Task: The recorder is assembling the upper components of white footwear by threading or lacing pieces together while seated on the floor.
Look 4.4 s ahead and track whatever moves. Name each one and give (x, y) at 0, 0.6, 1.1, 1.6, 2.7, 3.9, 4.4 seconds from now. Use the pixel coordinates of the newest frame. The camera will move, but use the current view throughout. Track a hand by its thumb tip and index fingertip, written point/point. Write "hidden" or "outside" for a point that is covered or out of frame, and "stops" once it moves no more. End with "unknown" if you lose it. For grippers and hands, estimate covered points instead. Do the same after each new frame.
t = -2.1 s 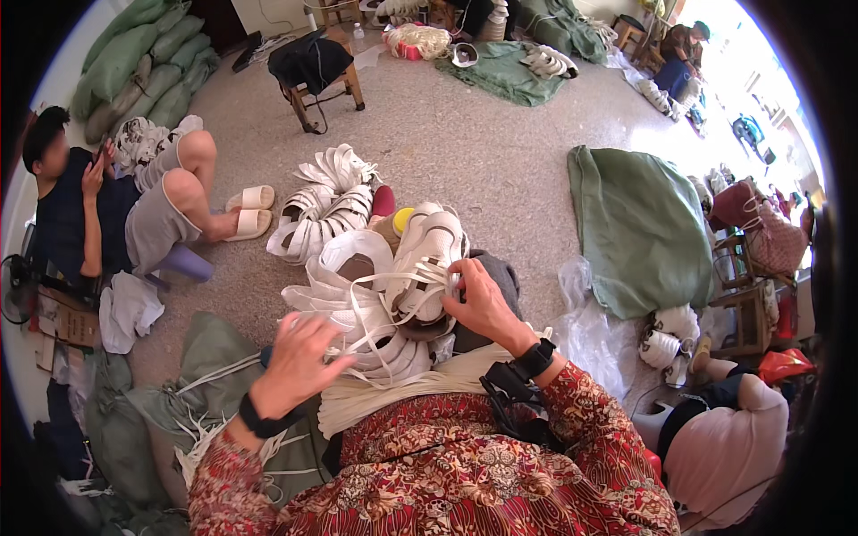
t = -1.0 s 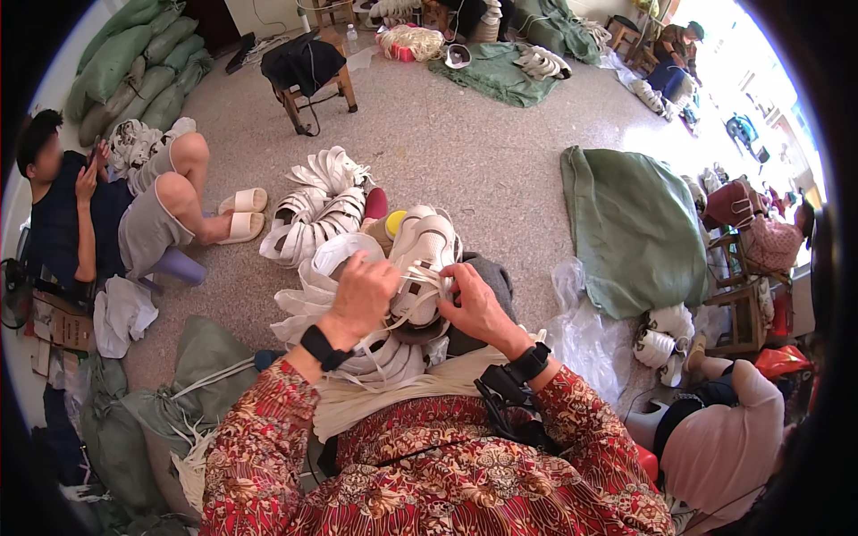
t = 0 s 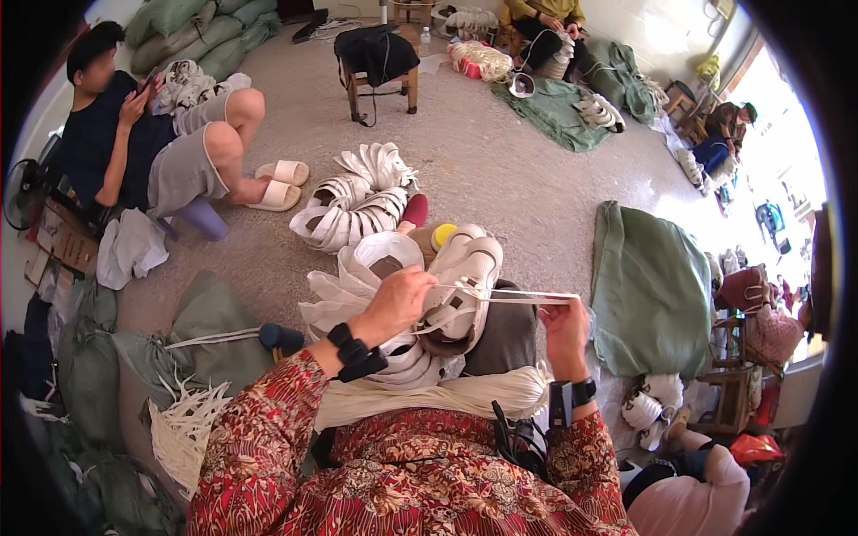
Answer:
white flat shoelace: (493, 295) (481, 296) (485, 294) (472, 285) (494, 316) (468, 308) (483, 317)
left hand: (429, 284)/(435, 282) (444, 278)/(442, 278) (444, 284)/(443, 281) (441, 300)/(443, 285) (443, 295)/(438, 288) (445, 297)/(439, 288) (449, 316)/(447, 307)
right hand: (570, 296)/(560, 293) (577, 311)/(567, 309) (534, 307)/(528, 303) (460, 304)/(458, 299) (588, 389)/(594, 392) (501, 344)/(505, 341) (537, 345)/(537, 348)

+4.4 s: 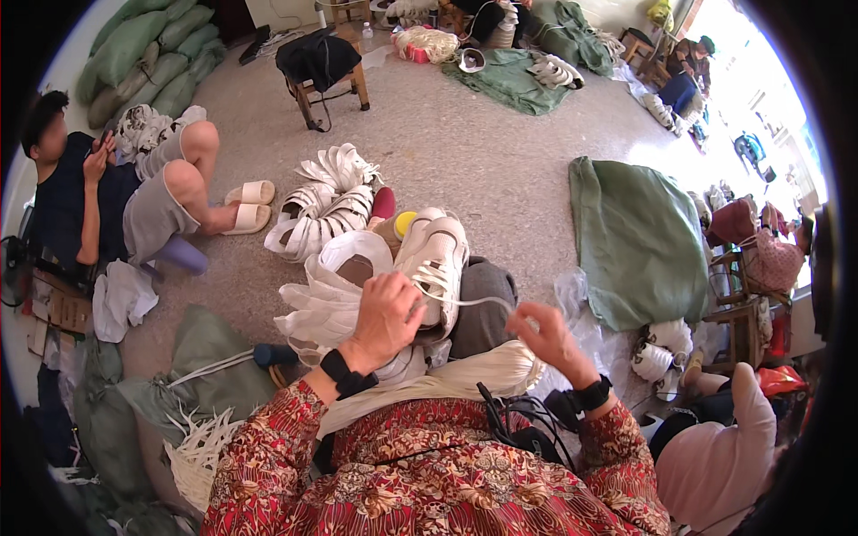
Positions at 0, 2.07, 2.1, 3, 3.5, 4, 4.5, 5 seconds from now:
white sneaker upper: (434, 272) (424, 265) (423, 264) (423, 263) (421, 263) (417, 266) (429, 275) (422, 274)
white flat shoelace: (453, 299) (437, 273) (436, 272) (429, 273) (429, 274) (419, 271) (351, 311) (427, 272)
left hand: (419, 304)/(415, 295) (410, 286)/(423, 277) (412, 289)/(424, 278) (425, 297)/(430, 293) (423, 287)/(430, 280) (428, 295)/(430, 283) (432, 298)/(434, 287) (425, 318)/(429, 317)
right hand: (515, 317)/(517, 321) (447, 289)/(446, 290) (448, 289)/(447, 291) (443, 285)/(442, 278) (444, 286)/(440, 277) (425, 283)/(425, 278) (391, 166)/(369, 152) (443, 296)/(444, 285)

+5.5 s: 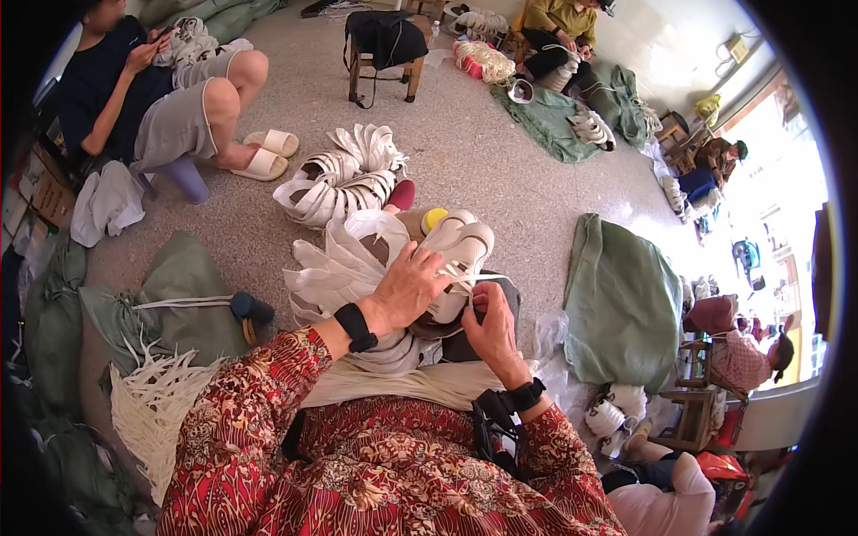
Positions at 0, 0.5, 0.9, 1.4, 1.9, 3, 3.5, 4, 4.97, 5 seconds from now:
white flat shoelace: (463, 277) (456, 278) (458, 274) (448, 275) (448, 266) (455, 280) (433, 263) (443, 277) stops
left hand: (438, 282)/(438, 280) (443, 284)/(442, 275) (446, 282)/(441, 276) (408, 267)/(405, 257) (425, 308)/(427, 308) (447, 294)/(452, 293) (434, 276)/(443, 280) (441, 289)/(450, 283) stops
right hand: (469, 310)/(477, 289) (465, 297)/(464, 290) (468, 290)/(471, 296) (475, 294)/(478, 286) (461, 282)/(459, 269) (457, 311)/(460, 319) (446, 273)/(447, 277) (454, 295)/(457, 298) stops

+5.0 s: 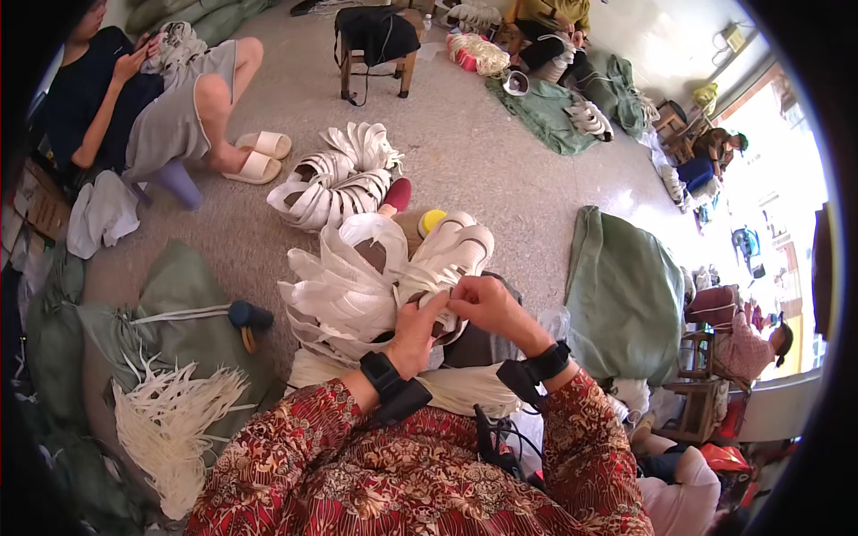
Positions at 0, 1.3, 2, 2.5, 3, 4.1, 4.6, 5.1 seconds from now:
white flat shoelace: (440, 279) (430, 277) (425, 276) (436, 279) (441, 278) (452, 295) (453, 289) (444, 289)
left hand: (446, 297)/(451, 292) (443, 289)/(447, 288) (442, 296)/(448, 291) (442, 290)/(448, 290) (440, 290)/(447, 289) (416, 281)/(414, 280) (268, 189)/(271, 189) (341, 238)/(338, 242)
right hand: (455, 303)/(459, 304) (452, 281)/(453, 276) (453, 291)/(451, 288) (466, 307)/(472, 305) (466, 303)/(471, 306) (498, 350)/(506, 357) (634, 327)/(625, 340) (551, 323)/(543, 318)

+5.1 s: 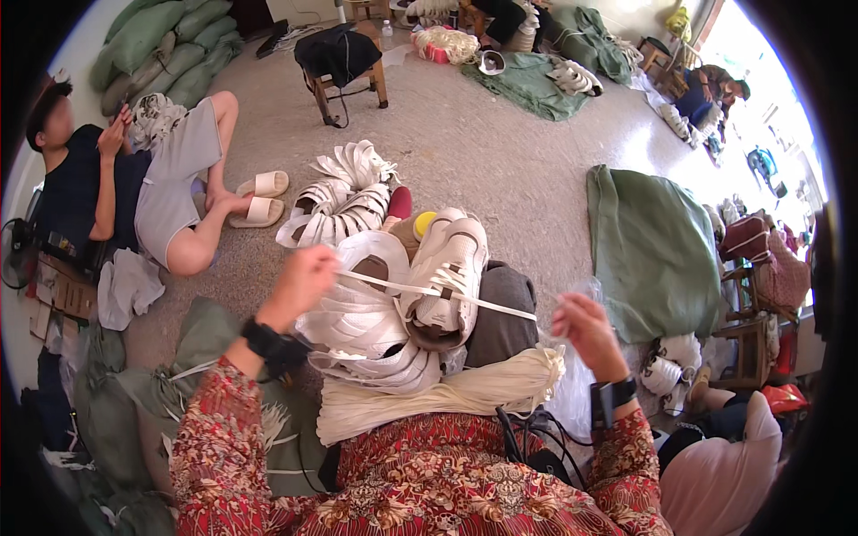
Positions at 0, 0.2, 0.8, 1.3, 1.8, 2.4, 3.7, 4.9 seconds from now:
white flat shoelace: (445, 291) (443, 288) (449, 287) (449, 287) (445, 281) (446, 281) (457, 293) (422, 326)
left hand: (334, 264)/(333, 269) (404, 289)/(409, 290) (420, 280)/(422, 278) (426, 290)/(421, 288) (457, 317)/(459, 307) (456, 312)/(458, 305) (435, 314)/(433, 314) (295, 358)/(288, 377)
right hand: (568, 301)/(559, 297) (498, 312)/(491, 312) (482, 314)/(479, 318) (485, 307)/(484, 302) (483, 310)/(483, 306) (479, 311)/(482, 307) (467, 325)/(476, 302) (463, 325)/(484, 318)

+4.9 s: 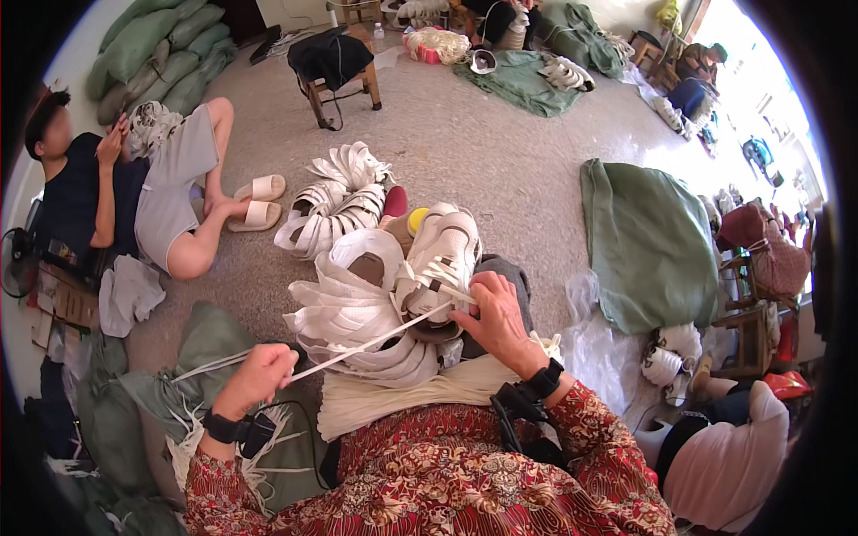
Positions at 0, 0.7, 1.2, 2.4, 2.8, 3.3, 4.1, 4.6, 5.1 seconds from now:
white flat shoelace: (416, 319) (434, 274) (431, 271) (438, 286) (440, 295) (441, 301) (448, 314) (447, 339) (468, 307)
left hand: (293, 354)/(286, 374) (416, 295)/(412, 276) (413, 290)/(409, 283) (411, 266)/(413, 265) (424, 268)/(420, 280) (403, 267)/(407, 263) (440, 309)/(443, 301) (439, 311)/(436, 307) (431, 321)/(430, 312)
right hand: (456, 317)/(476, 309) (443, 298)/(441, 290) (433, 290)/(439, 288) (470, 319)/(476, 311) (466, 325)/(474, 324) (502, 363)/(506, 364) (474, 389)/(487, 385) (483, 382)/(497, 380) (567, 333)/(563, 360)

